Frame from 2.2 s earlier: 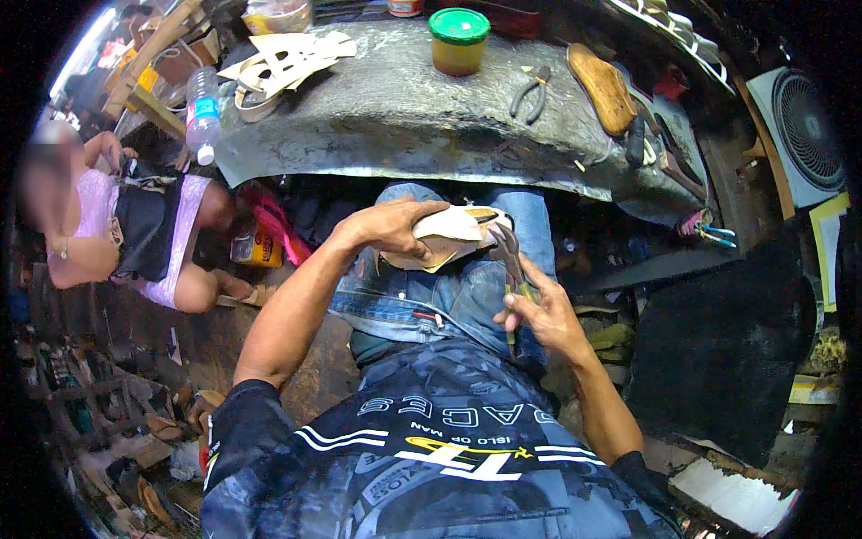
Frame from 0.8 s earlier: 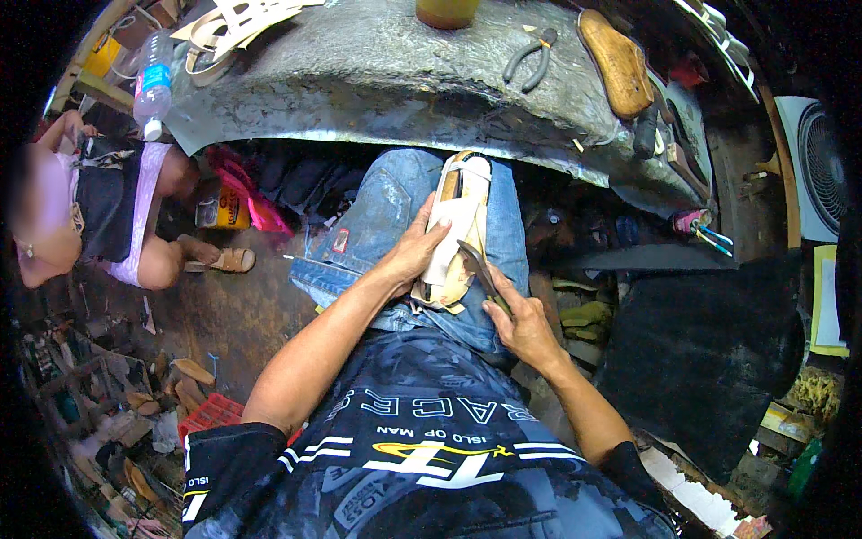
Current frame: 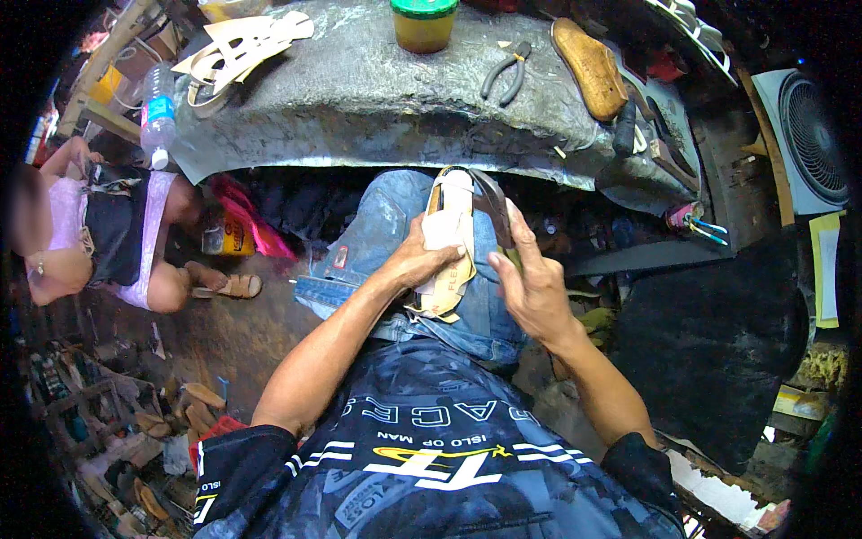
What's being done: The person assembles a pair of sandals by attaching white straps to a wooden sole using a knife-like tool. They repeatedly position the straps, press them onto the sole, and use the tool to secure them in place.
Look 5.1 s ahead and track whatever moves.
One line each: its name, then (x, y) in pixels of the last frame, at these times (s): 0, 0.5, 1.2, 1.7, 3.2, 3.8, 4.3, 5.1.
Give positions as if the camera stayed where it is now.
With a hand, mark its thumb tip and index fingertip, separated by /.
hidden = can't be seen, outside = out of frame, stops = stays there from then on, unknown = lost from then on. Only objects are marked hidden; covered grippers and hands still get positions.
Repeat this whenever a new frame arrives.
white sandal on a shoe last: (448, 244) (441, 245) (447, 241) (443, 244) (401, 266) (445, 228) (465, 221) (431, 206)
yellow-handled lasting pliers: (500, 224) (496, 258) (489, 260) (470, 248) (525, 258) (493, 233) (496, 227) (458, 227)
left hand: (462, 252)/(449, 221) (414, 233)/(429, 225) (448, 248)/(423, 221) (414, 238)/(426, 225) (349, 285)/(391, 228) (449, 230)/(432, 199) (472, 240)/(459, 185) (432, 191)/(407, 190)
right hand: (491, 265)/(502, 206) (493, 280)/(486, 237) (496, 297)/(497, 246) (476, 269)/(477, 230) (513, 273)/(522, 239) (501, 260)/(488, 219) (512, 258)/(489, 217) (452, 253)/(466, 209)

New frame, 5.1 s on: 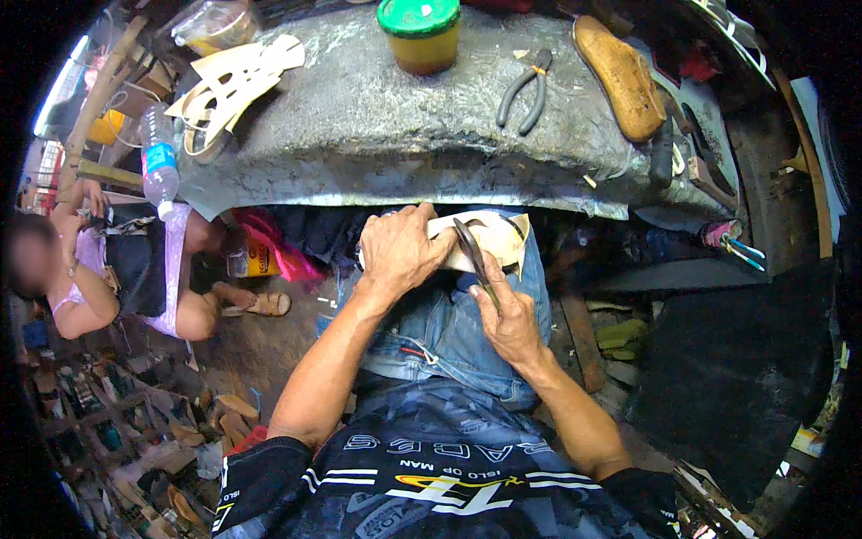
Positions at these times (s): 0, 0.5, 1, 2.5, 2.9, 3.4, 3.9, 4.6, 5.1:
white sandal on a shoe last: (451, 243) (450, 236) (447, 223) (462, 250) (475, 259) (466, 257) (469, 253) (459, 247) (453, 240)
yellow-handled lasting pliers: (480, 267) (508, 249) (492, 227) (505, 286) (503, 286) (513, 288) (517, 300) (505, 235) (535, 256)
left hand: (450, 228)/(425, 225) (452, 270)/(445, 227) (446, 257)/(452, 196) (471, 236)/(474, 229) (473, 251)/(470, 229) (475, 248)/(470, 228) (483, 257)/(468, 230) (472, 266)/(466, 228) (466, 255)/(462, 219)
right hand: (474, 293)/(488, 248) (503, 267)/(489, 223) (496, 250)/(485, 207) (510, 314)/(504, 269) (510, 318)/(513, 274) (516, 318)/(521, 273) (525, 324)/(525, 279) (501, 276)/(518, 227) (526, 282)/(540, 240)

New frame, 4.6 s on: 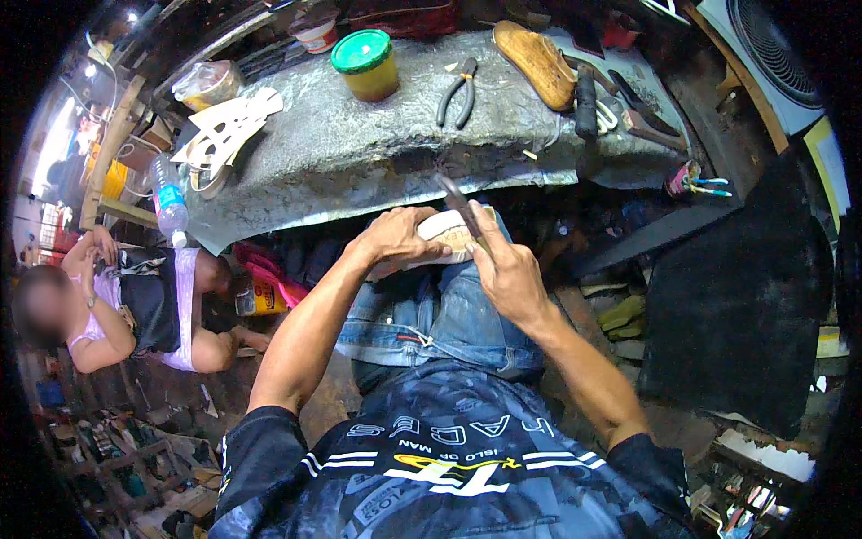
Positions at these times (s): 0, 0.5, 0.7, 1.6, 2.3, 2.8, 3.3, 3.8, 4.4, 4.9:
white sandal on a shoe last: (434, 241) (425, 234) (438, 240) (447, 256) (440, 259) (430, 240) (434, 249) (437, 252) stops
yellow-handled lasting pliers: (465, 216) (494, 228) (519, 244) (472, 241) (450, 261) (516, 251) (469, 229) (463, 225) (482, 259) (483, 251)
left hand: (446, 253)/(438, 226) (437, 242)/(432, 217) (440, 228)/(436, 221) (445, 259)/(428, 241) (393, 245)/(439, 235) (418, 205)/(417, 187) (423, 210)/(426, 186) (430, 210)/(432, 189) (429, 229)/(427, 203) (434, 216)/(438, 205)
right hand: (469, 253)/(474, 206) (492, 253)/(496, 214) (517, 271)/(509, 234) (489, 273)/(472, 225) (470, 277)/(457, 243) (506, 266)/(512, 244) (477, 257)/(468, 215) (471, 254)/(455, 212) (492, 292)/(484, 253) (496, 282)/(482, 240)

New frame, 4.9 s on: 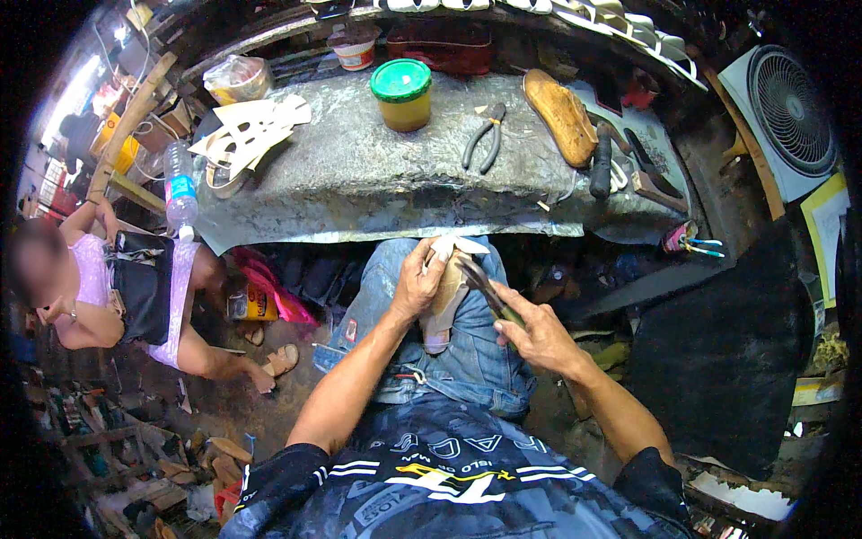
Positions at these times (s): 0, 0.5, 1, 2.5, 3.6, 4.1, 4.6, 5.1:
white sandal on a shoe last: (446, 290) (447, 290) (447, 290) (449, 294) (443, 289) (412, 285) stops
yellow-handled lasting pliers: (489, 292) (480, 266) (478, 269) (488, 290) (466, 231) (444, 301) (431, 281) (420, 279)
left hand: (445, 253)/(449, 242) (441, 251)/(448, 241) (441, 255)/(447, 243) (447, 259)/(453, 253) (462, 261)/(452, 235) (388, 270)/(377, 256) (385, 261)/(379, 254) (390, 265)/(389, 252)
right hand: (498, 324)/(489, 282) (493, 297)/(483, 250) (488, 294)/(483, 257) (493, 321)/(495, 279) (474, 270)/(480, 225) (447, 327)/(435, 286) (434, 305)/(417, 267) (434, 301)/(411, 264)

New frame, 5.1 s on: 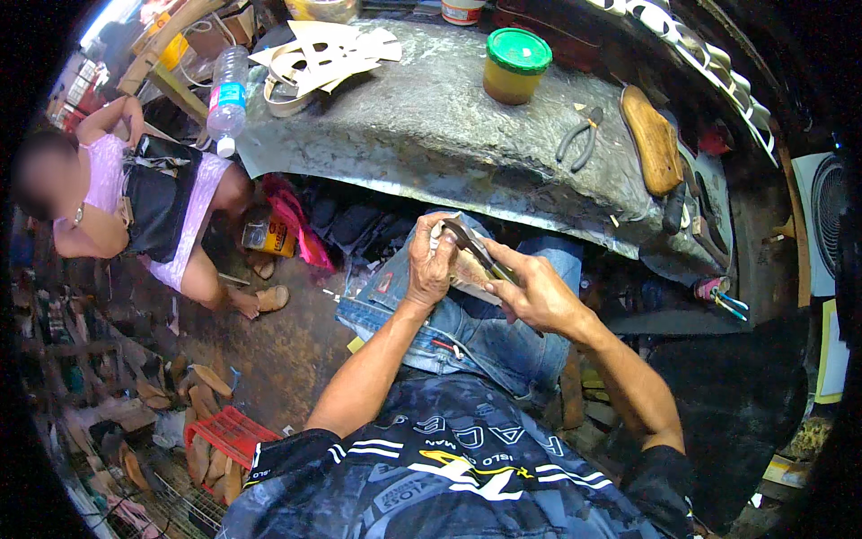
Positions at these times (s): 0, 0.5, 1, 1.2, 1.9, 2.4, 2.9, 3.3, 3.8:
white sandal on a shoe last: (466, 263) (468, 262) (478, 264) (480, 268) (479, 261) (482, 265) (485, 266) (489, 269) (494, 269)
yellow-handled lasting pliers: (485, 259) (492, 268) (482, 272) (490, 283) (509, 284) (513, 277) (501, 282) stops
left hand: (451, 234)/(451, 220) (449, 239)/(453, 221) (452, 233)/(451, 217) (455, 243)/(454, 220) (473, 233)/(467, 217) (459, 242)/(474, 211) (462, 239)/(478, 217) (458, 233)/(480, 218) (468, 232)/(479, 218)
right hand: (494, 284)/(479, 240) (494, 295)/(487, 248) (476, 294)/(490, 255) (491, 306)/(496, 269) (519, 325)/(521, 277) (511, 309)/(507, 262) stops

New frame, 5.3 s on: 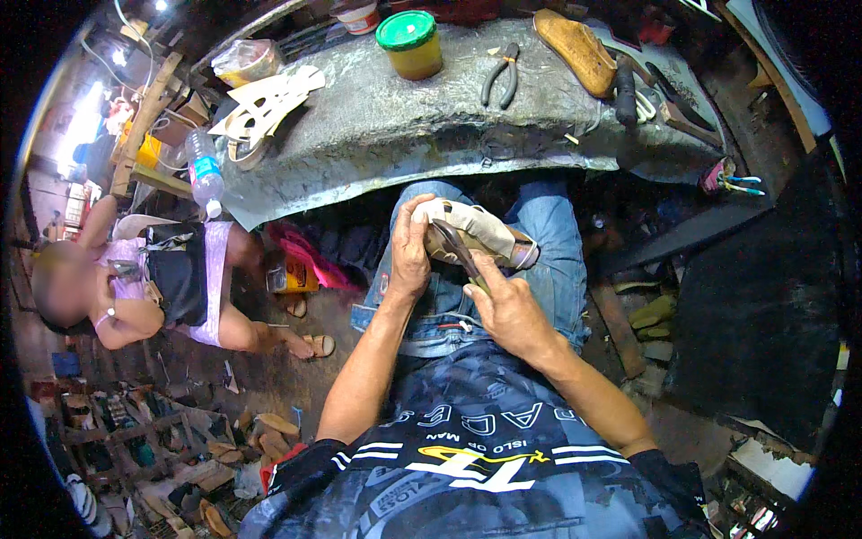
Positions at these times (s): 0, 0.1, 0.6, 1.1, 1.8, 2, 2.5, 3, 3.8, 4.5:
yellow-handled lasting pliers: (465, 259) (458, 250) (472, 254) (422, 190) (531, 88) (548, 82) stops
black-handled hammer: (625, 92) (625, 92) (625, 92) (625, 92) (625, 92) (625, 92) (625, 92) (627, 95) (631, 145) (526, 146)
left hand: (421, 212)/(433, 199) (419, 209)/(432, 195) (432, 209)/(438, 191) (452, 225)/(434, 193) (449, 214)/(447, 174) (481, 201)/(486, 178) (479, 209)/(488, 179) (470, 186)/(480, 181) (439, 154)/(494, 188) (447, 172)/(488, 188)
right hand: (466, 286)/(469, 246) (466, 287)/(471, 249) (484, 279)/(474, 227) (461, 225)/(441, 170) (547, 130)/(546, 93) (569, 67)/(575, 66) (665, 101)/(677, 91) (630, 76)/(646, 79) (577, 151)/(600, 122) (530, 180)/(536, 151)

